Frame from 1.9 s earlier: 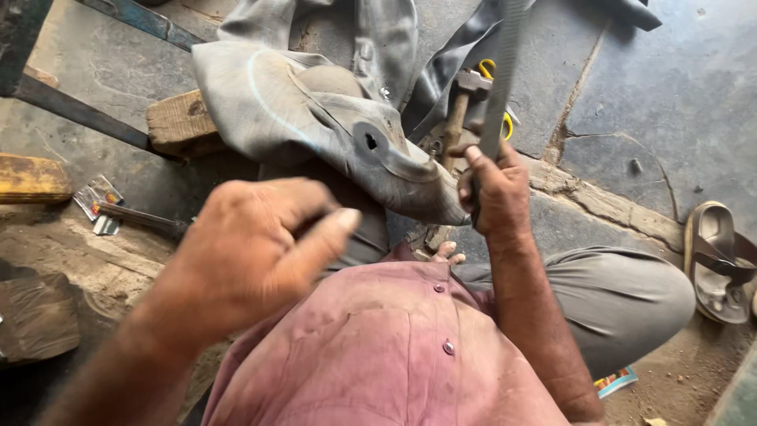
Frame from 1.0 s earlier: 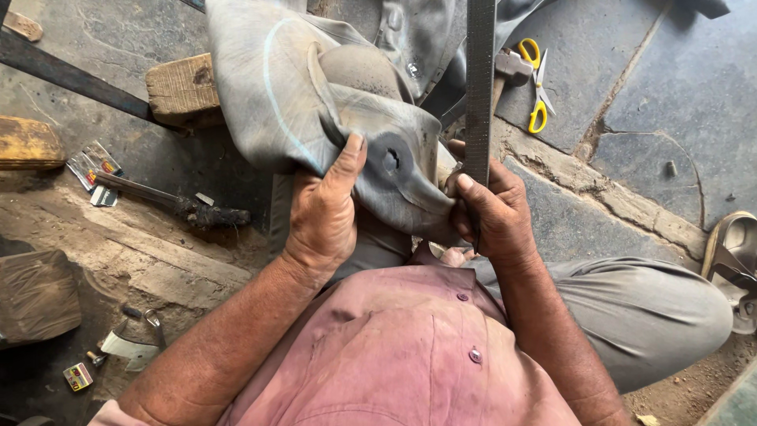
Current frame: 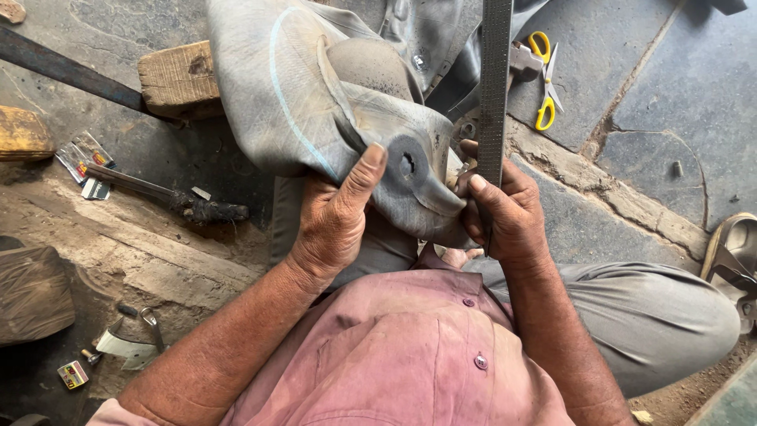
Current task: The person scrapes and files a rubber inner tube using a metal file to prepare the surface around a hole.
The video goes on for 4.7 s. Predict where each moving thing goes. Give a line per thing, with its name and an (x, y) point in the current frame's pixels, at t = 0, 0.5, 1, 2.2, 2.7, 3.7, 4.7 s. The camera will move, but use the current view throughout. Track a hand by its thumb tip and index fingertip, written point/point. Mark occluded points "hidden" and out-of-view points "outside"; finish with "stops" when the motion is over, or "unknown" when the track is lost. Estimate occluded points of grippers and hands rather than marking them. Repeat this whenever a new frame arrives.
grey rubber inner tube: (341, 116) (342, 116) (340, 113) (346, 111) (346, 112) (339, 117) (361, 95)
flat metal file: (493, 101) (526, 104) (465, 153) (438, 153) (450, 153) (463, 178) (460, 168)
left hand: (384, 161)/(391, 148) (411, 193)/(407, 172) (408, 196)/(407, 185) (411, 184)/(416, 162) (418, 188)/(421, 169) (417, 196)/(417, 189) (397, 180)/(392, 131)
right hand: (477, 181)/(467, 149) (493, 180)/(497, 139) (490, 263)/(501, 202) (469, 255)/(472, 203) (478, 256)/(482, 206) (490, 280)/(504, 219) (488, 267)/(487, 219)

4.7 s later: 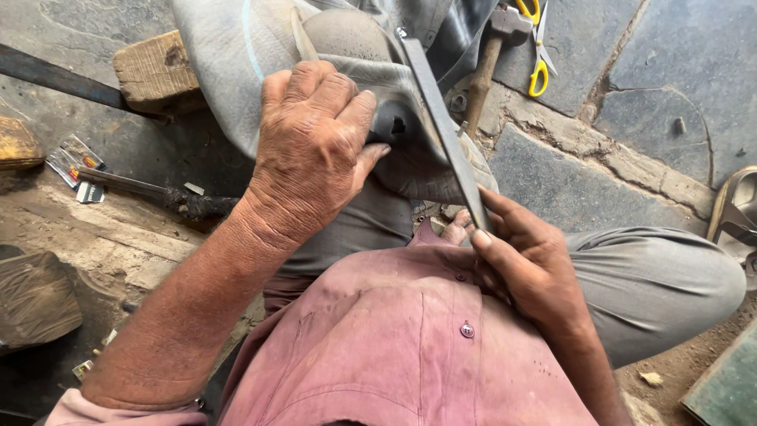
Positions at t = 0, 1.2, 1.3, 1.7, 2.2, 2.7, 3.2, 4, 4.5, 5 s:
grey rubber inner tube: (337, 69) (343, 57) (342, 61) (345, 54) (341, 57) (345, 62) (344, 60) (341, 58) (328, 89) (329, 93)
flat metal file: (447, 140) (465, 184) (442, 154) (445, 161) (427, 135) (413, 130) (420, 119) (428, 141) (447, 92) (439, 118)
left hand: (381, 155)/(372, 104) (386, 146)/(362, 120) (387, 148)/(363, 121) (382, 144)/(364, 117) (383, 144)/(362, 120) (370, 168)/(348, 93) (379, 160)/(344, 119) (386, 162)/(348, 117) (377, 206)/(365, 189) (395, 175)/(392, 180)
right hand: (480, 239)/(477, 190) (493, 273)/(503, 212) (472, 247)/(483, 192) (478, 255)/(486, 194) (461, 231)/(472, 172) (452, 229)/(458, 174) (458, 226)/(465, 170) (463, 233)/(472, 178) (455, 188)/(442, 155) (456, 222)/(452, 178)

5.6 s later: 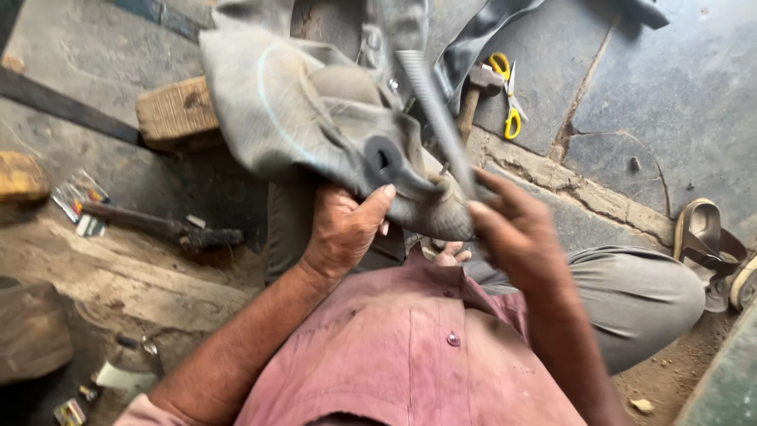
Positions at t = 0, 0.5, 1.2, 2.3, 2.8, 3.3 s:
grey rubber inner tube: (329, 128) (333, 135) (332, 136) (505, 50) (427, 13) (427, 13)
flat metal file: (441, 130) (559, 173) (541, 160) (579, 181) (494, 91) hidden
left hand: (392, 188)/(394, 195) (379, 185)/(379, 194) (385, 184)/(385, 193) outside (510, 113)/(493, 109) unknown
right hand: (479, 212)/(479, 175) (562, 209)/(543, 193) (543, 204)/(528, 186) (565, 214)/(560, 198) (496, 192)/(512, 148) (495, 120)/(498, 102)

